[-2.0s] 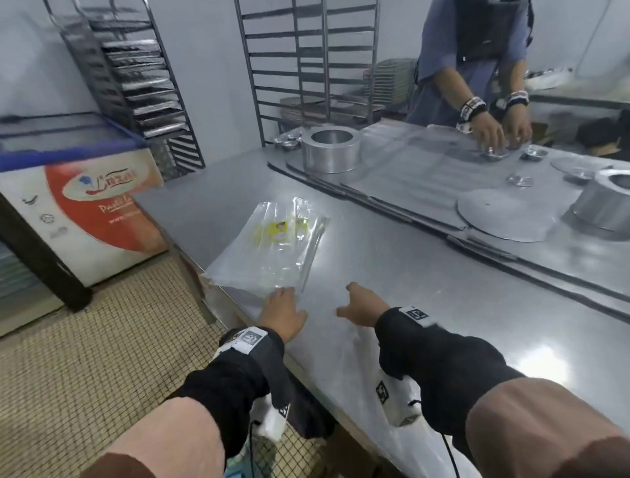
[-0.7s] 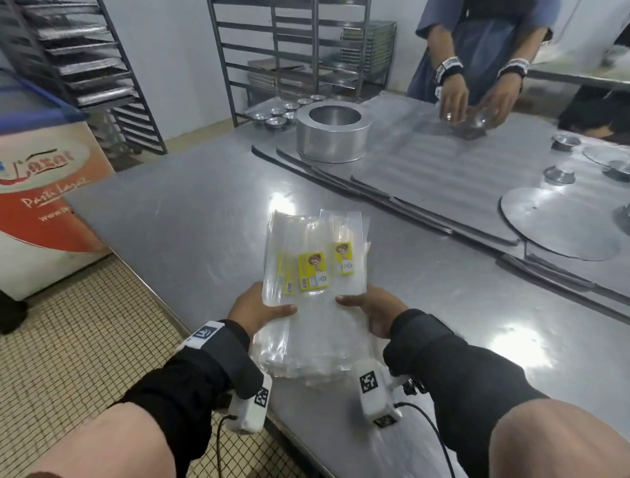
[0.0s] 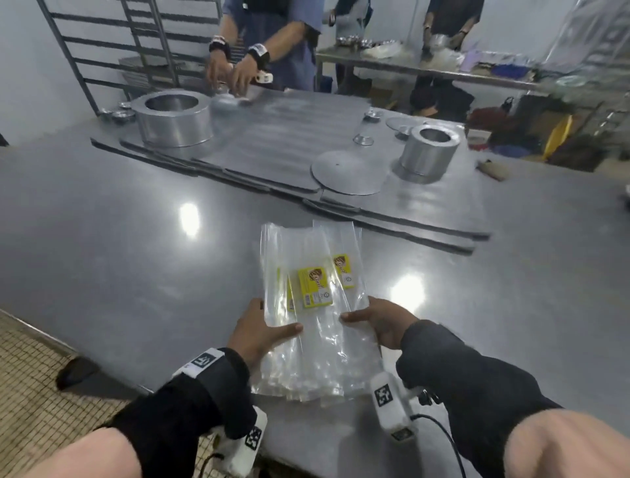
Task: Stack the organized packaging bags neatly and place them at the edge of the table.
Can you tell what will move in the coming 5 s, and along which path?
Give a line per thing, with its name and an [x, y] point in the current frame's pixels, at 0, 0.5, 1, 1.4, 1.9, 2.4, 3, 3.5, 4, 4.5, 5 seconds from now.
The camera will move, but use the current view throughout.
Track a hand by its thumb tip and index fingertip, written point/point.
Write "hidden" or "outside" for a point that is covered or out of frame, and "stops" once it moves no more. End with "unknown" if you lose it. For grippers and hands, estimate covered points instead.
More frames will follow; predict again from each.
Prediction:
stack of clear plastic bags with yellow labels: [315, 309] [491, 354] [475, 345] [481, 347] [490, 347] [418, 312] [376, 325] [368, 320] [346, 291] [317, 208] [300, 222]
left hand: [310, 331]/[283, 309] [477, 358]/[454, 348] [442, 352]/[440, 345] [442, 351]/[437, 343] [442, 353]/[436, 345] [379, 337]/[361, 330] [363, 302]/[357, 324] [352, 300]/[337, 310] [341, 297]/[322, 269] [298, 242]/[277, 203] [296, 234]/[264, 204]
right hand: [346, 324]/[344, 313] [525, 363]/[522, 356] [525, 369]/[521, 361] [538, 370]/[537, 366] [538, 365]/[548, 365] [492, 286]/[492, 269] [394, 322]/[419, 297] [401, 276]/[410, 289] [354, 277]/[352, 275] [330, 232]/[329, 207] [311, 219]/[321, 190]

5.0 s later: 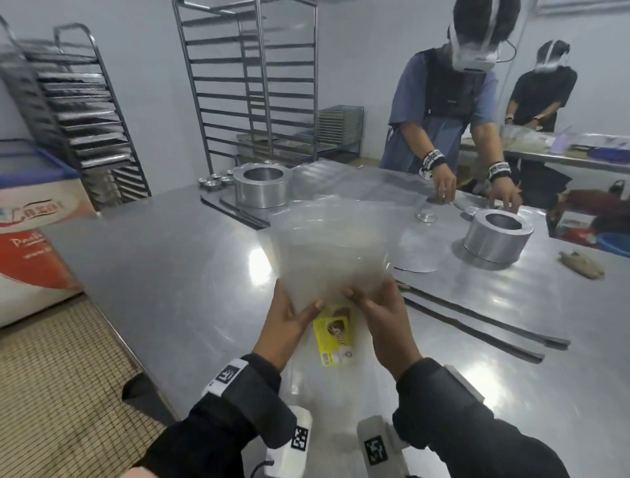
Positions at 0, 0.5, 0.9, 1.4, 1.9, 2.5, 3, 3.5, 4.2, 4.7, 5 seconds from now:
stack of clear plastic bags with yellow labels: [332, 296] [334, 294] [330, 298] [330, 296] [329, 297] [334, 305] [334, 315] [339, 299] [339, 303] [343, 300] [343, 312]
left hand: [325, 306]/[305, 274] [338, 287]/[310, 261] [335, 283]/[310, 259] [332, 281]/[313, 256] [331, 286]/[315, 264] [337, 291]/[321, 261] [338, 291]/[325, 267] [340, 291]/[328, 267] [341, 296]/[332, 269] [349, 298]/[334, 268] [353, 302]/[340, 269]
right hand: [340, 296]/[354, 270] [346, 265]/[365, 251] [333, 276]/[349, 259] [332, 272]/[350, 255] [334, 280]/[349, 259] [329, 257]/[372, 183] [291, 250]/[314, 211] [340, 307]/[376, 239] [333, 285]/[364, 260] [338, 285]/[384, 231] [343, 282]/[352, 189]

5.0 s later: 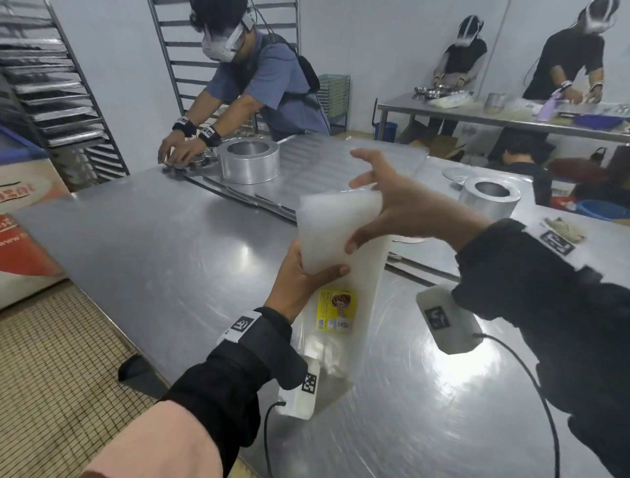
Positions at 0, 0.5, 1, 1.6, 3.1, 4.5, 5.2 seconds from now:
stack of clear plastic bags with yellow labels: [339, 281] [339, 293] [371, 299] [377, 364] [368, 325] [372, 361] [383, 359]
left hand: [349, 271]/[334, 240] [348, 271]/[334, 247] [304, 345]/[302, 345] [311, 351]/[297, 362] [301, 328]/[290, 310] [300, 341]/[285, 356] [289, 332]/[290, 333]
right hand: [339, 250]/[345, 154] [336, 244]/[325, 208] [422, 259]/[422, 242] [438, 358]/[441, 359] [435, 329]/[447, 309] [433, 338]/[446, 327] [281, 361]/[293, 331]

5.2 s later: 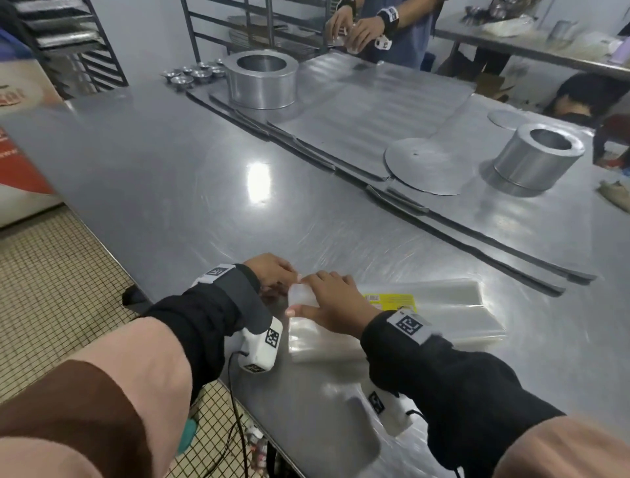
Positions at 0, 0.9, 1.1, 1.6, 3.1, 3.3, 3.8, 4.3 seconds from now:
stack of clear plastic bags with yellow labels: [394, 317] [371, 322] [371, 322] [371, 322] [377, 317] [380, 316] [370, 319] [371, 320]
single clear plastic bag with yellow label: hidden [358, 178] [373, 147] [384, 300] hidden hidden hidden hidden
left hand: [296, 280]/[297, 281] [268, 102]/[280, 104] [246, 88]/[259, 86] [289, 266]/[292, 274] [301, 318]/[303, 320] [300, 325]/[300, 316] [290, 325]/[288, 321] [282, 327]/[287, 320]
right hand: [286, 311]/[301, 280] [323, 243]/[343, 223] [389, 186]/[385, 191] [458, 293]/[476, 282] [449, 318]/[473, 317] [455, 314]/[478, 312] [449, 317]/[471, 325] [441, 312]/[463, 327]

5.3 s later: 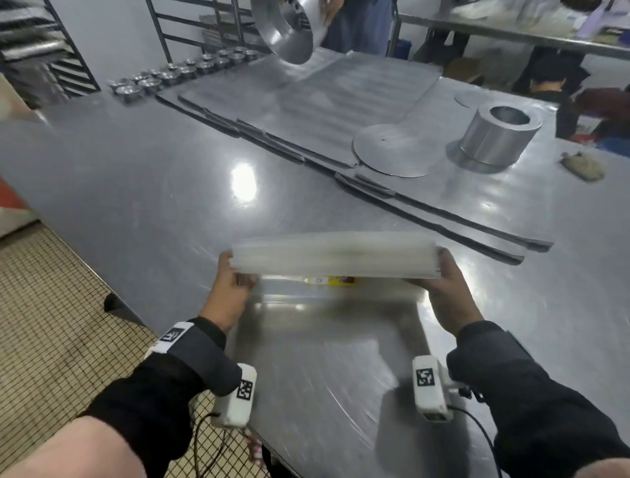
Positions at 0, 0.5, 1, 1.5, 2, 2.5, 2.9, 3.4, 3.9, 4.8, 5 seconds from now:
stack of clear plastic bags with yellow labels: [335, 268] [336, 269] [340, 268] [340, 270] [342, 262] [361, 252] [361, 257] [364, 258] [351, 229] [349, 240] [350, 235]
left hand: [256, 274]/[246, 249] [259, 274]/[249, 247] [255, 273]/[260, 229] [261, 275]/[260, 235] [268, 241]/[267, 228] [301, 218]/[283, 218] [302, 230]/[281, 226] [303, 227]/[280, 237] [279, 213]/[277, 211] [275, 232]/[275, 222] [276, 230]/[275, 218]
right hand: [400, 277]/[416, 246] [403, 277]/[426, 243] [410, 280]/[412, 226] [413, 278]/[413, 220] [408, 268]/[408, 249] [419, 265]/[422, 264] [417, 263]/[421, 267] [414, 265]/[424, 272] [421, 240]/[428, 228] [413, 251]/[422, 235] [416, 247]/[426, 228]

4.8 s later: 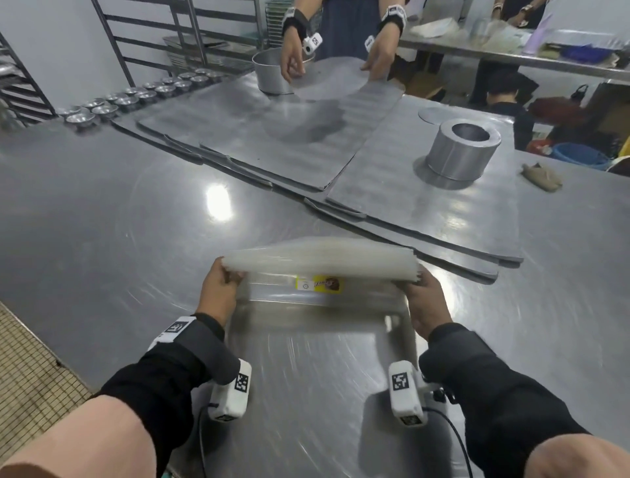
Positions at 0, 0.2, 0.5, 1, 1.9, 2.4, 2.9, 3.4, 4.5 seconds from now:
stack of clear plastic bags with yellow labels: [320, 271] [321, 266] [321, 270] [331, 270] [511, 437] outside outside outside outside
left hand: [240, 270]/[239, 258] [240, 268]/[239, 255] [241, 268]/[241, 257] [246, 259]/[248, 261] [403, 360]/[395, 374] outside outside outside outside
right hand: [387, 279]/[394, 261] [389, 275]/[397, 254] [388, 277]/[395, 256] [402, 275]/[403, 261] outside outside outside outside outside

